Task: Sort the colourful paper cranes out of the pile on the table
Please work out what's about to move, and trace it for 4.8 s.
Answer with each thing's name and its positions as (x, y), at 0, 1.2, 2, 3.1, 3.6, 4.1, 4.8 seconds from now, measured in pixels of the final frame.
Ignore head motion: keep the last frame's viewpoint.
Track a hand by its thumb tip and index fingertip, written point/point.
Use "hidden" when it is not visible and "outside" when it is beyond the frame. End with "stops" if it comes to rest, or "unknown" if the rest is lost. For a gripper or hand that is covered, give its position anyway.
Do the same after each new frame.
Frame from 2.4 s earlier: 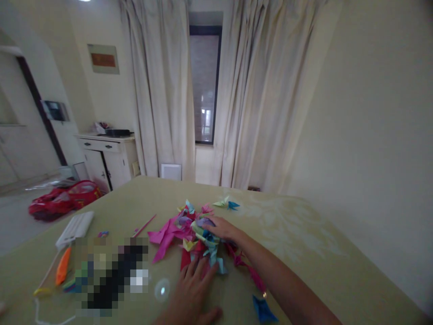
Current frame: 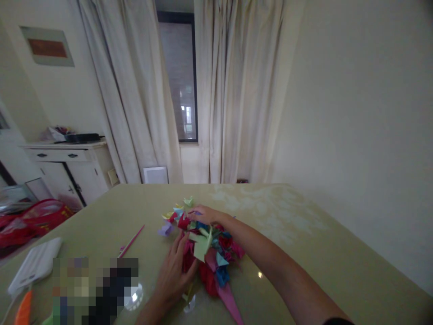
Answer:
pile of colourful origami: (206, 246) (204, 251) (203, 258) stops
pink paper plane: (229, 300) (236, 311) (242, 256) (275, 266) (287, 259) (349, 322) (367, 304)
light green paper pinwheel: (202, 242) (216, 247) (216, 247) (216, 247) (216, 247) (199, 241) (244, 239)
left hand: (195, 256)/(190, 233) (221, 301)/(235, 300) (232, 243)/(227, 244) (260, 256)/(262, 259) (244, 231)/(249, 228) (232, 261)/(233, 252) (231, 221)/(235, 224)
right hand: (186, 217)/(187, 217) (246, 297)/(237, 255) (261, 263)/(255, 242) (268, 271)/(269, 278) (288, 260)/(289, 267) (346, 306)/outside (250, 246)/(243, 211)

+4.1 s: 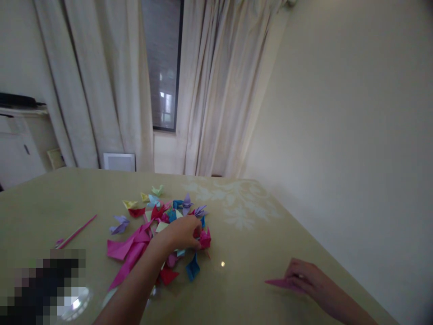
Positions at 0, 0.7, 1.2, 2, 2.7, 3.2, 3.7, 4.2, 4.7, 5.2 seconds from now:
pink paper plane: (284, 283) (297, 264) stops
light green paper pinwheel: (164, 227) (210, 217) (224, 217) (215, 214) (215, 209) (222, 208) (223, 206) (228, 216) (226, 216) (224, 211)
left hand: (196, 245)/(199, 237) (199, 203)/(203, 206) (208, 203)/(211, 211) (200, 196)/(206, 201) (213, 214)/(203, 182) (218, 208)/(210, 185) (219, 208)/(214, 191) (224, 215)/(222, 213) (222, 223)/(220, 218) (222, 218)/(225, 213)
right hand: (284, 272)/(289, 287) (214, 226)/(213, 195) (237, 206)/(218, 198) (225, 207)/(209, 206) (220, 212)/(218, 213) (223, 210)/(221, 211) (226, 207)/(221, 209) (228, 212)/(223, 208) (223, 211)/(221, 213) (232, 217)/(228, 200)

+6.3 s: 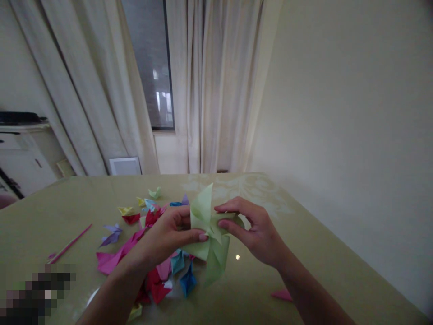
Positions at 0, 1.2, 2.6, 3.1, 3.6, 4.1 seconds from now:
light green paper pinwheel: (211, 232) (210, 227) (212, 231) (207, 221) stops
left hand: (212, 242)/(214, 223) (215, 237)/(218, 224) (216, 228)/(217, 218) (216, 222)/(213, 229) (215, 219)/(217, 218) (216, 218)/(217, 214)
right hand: (220, 223)/(216, 213) (219, 229)/(214, 214) (222, 223)/(220, 207) (224, 214)/(223, 207) (222, 214)/(222, 216) (219, 215)/(220, 216)

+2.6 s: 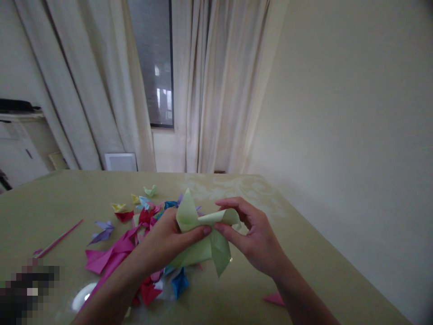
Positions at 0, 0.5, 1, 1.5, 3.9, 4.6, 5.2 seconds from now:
light green paper pinwheel: (206, 232) (203, 221) (201, 219) (200, 219) (221, 191) (225, 193) (225, 193)
magenta paper crane: hidden hidden hidden hidden (188, 228) (210, 225) (230, 207)
left hand: (211, 229)/(212, 219) (211, 223)/(208, 230) (210, 220)/(212, 219) (212, 219)/(213, 215) (187, 234)/(191, 236) (202, 226)/(208, 228) (181, 228)/(187, 218)
right hand: (217, 224)/(217, 208) (220, 215)/(220, 208) (218, 215)/(218, 217) (215, 216)/(215, 217) (226, 178)/(231, 176) (216, 215)/(215, 216) (234, 202)/(230, 201)

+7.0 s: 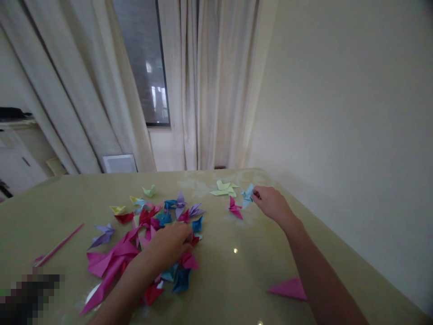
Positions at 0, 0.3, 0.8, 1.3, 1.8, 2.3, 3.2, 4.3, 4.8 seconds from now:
light blue paper crane: (248, 196) (247, 201) (249, 208) stops
magenta paper crane: (189, 261) (188, 245) (210, 245) (253, 199) (262, 207) stops
red paper boat: (195, 241) (195, 241) (195, 241) (195, 241) (196, 228) (215, 235) hidden (257, 240) (257, 240)
blue paper boat: (197, 225) (197, 225) (197, 225) (197, 225) hidden hidden (221, 230) (240, 236) (241, 241)
light blue paper plane: hidden hidden hidden hidden hidden hidden hidden (179, 234) (220, 211)
left hand: (185, 245)/(188, 245) (186, 229)/(191, 233) (204, 227)/(209, 230) (190, 234)/(194, 237) (192, 224)/(196, 227) (208, 225)/(213, 230) (215, 237)/(221, 243) (173, 236)/(179, 231) (217, 224)/(215, 208)
right hand: (254, 196)/(253, 200) (254, 200)/(253, 207) (215, 227)/(214, 227) (257, 196)/(256, 199) (263, 195)/(260, 195) (222, 230)/(222, 233) (223, 236)/(219, 233) (241, 229)/(240, 231) (219, 221)/(222, 225)

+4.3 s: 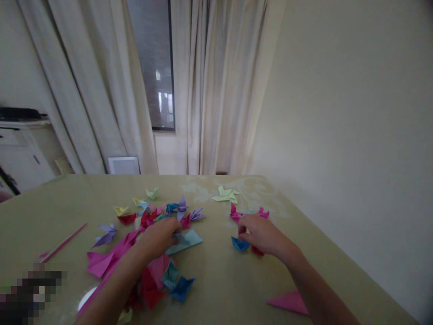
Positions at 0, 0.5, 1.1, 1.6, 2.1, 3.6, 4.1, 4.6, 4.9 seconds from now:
light blue paper plane: (180, 238) (222, 215) (307, 289) outside (306, 303) outside stops
light blue paper plane: (190, 241) (190, 241) (190, 241) (190, 241) (191, 241) (303, 308) (318, 316) stops
dark blue paper boat: (182, 289) (182, 289) (182, 289) (182, 289) (182, 289) (186, 289) (218, 270) (272, 235) (271, 245)
teal paper boat: (170, 276) (170, 276) (170, 276) (170, 276) (170, 276) hidden (210, 265) (241, 253) (245, 253)
left hand: (173, 240)/(180, 236) (218, 230)/(216, 214) (260, 298)/(257, 298) outside (176, 250)/(178, 243) (178, 297)/(190, 283) (217, 276)/(223, 270) (236, 261)/(250, 257) (198, 243)/(208, 242)
right hand: (242, 237)/(240, 238) (220, 227)/(223, 231) (286, 291)/(286, 284) outside (316, 298)/(316, 278) (315, 299)/(311, 285) (223, 264)/(220, 263) (278, 236)/(276, 239) (276, 236)/(274, 236)

